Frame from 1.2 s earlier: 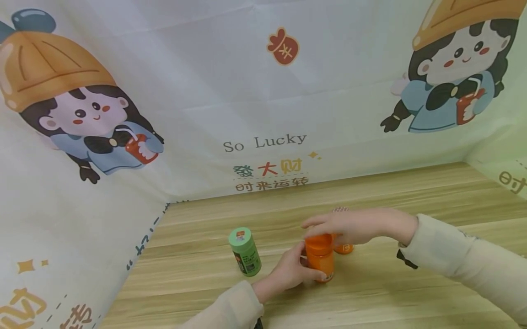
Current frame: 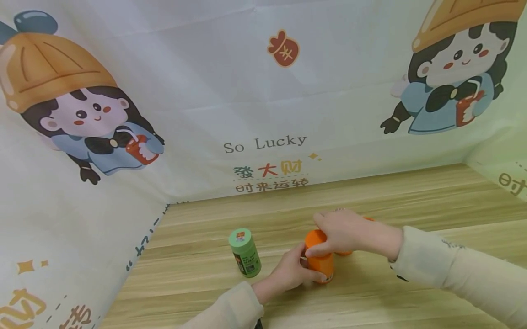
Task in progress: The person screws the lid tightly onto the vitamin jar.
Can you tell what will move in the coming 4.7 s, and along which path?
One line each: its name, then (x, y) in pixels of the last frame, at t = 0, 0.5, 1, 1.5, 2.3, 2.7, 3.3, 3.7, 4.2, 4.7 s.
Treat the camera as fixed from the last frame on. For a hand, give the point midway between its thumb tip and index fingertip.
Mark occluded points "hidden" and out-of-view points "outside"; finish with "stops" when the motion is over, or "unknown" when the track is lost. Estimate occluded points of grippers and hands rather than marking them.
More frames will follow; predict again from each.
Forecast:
slim orange jar: (322, 266) (322, 265) (322, 265) (321, 265) (322, 266) (309, 254) (299, 246) (300, 248) (296, 243) (296, 243)
orange lid: (316, 239) (318, 240) (318, 242) (318, 242) (318, 241) (307, 234) (296, 226) stops
wide orange vitamin C jar: (344, 253) (344, 253) (344, 253) (344, 253) (344, 253) (344, 253) (344, 253) (344, 253) (344, 253) (344, 232)
left hand: (313, 256) (312, 256) (312, 255) (312, 256) (312, 256) (302, 249) (292, 241) (287, 223) (314, 201) (328, 215)
right hand: (306, 238) (307, 235) (310, 239) (306, 238) (305, 237) (328, 203) (355, 214) (355, 219) (353, 223) (353, 224)

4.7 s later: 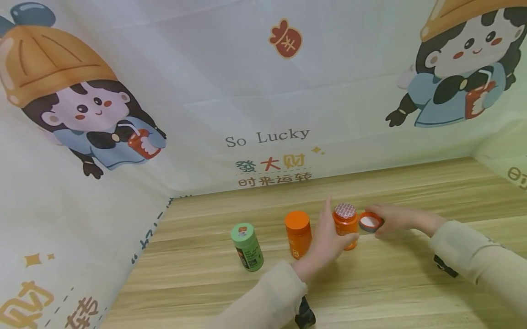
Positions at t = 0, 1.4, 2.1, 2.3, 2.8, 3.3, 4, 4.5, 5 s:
wide orange vitamin C jar: (347, 228) (345, 230) (343, 246) (341, 249) (337, 253) (336, 255) (335, 256) stops
gray lid with orange interior: (371, 222) (369, 222) (370, 221) (368, 220) (362, 225) (355, 228) (339, 234) (336, 237) (334, 235)
left hand: (331, 210) (336, 224) (334, 239) (332, 243) (327, 246) stops
right hand: (356, 219) (353, 218) (356, 220) (355, 217) (347, 223) (336, 224) (324, 233) (322, 236) (319, 234)

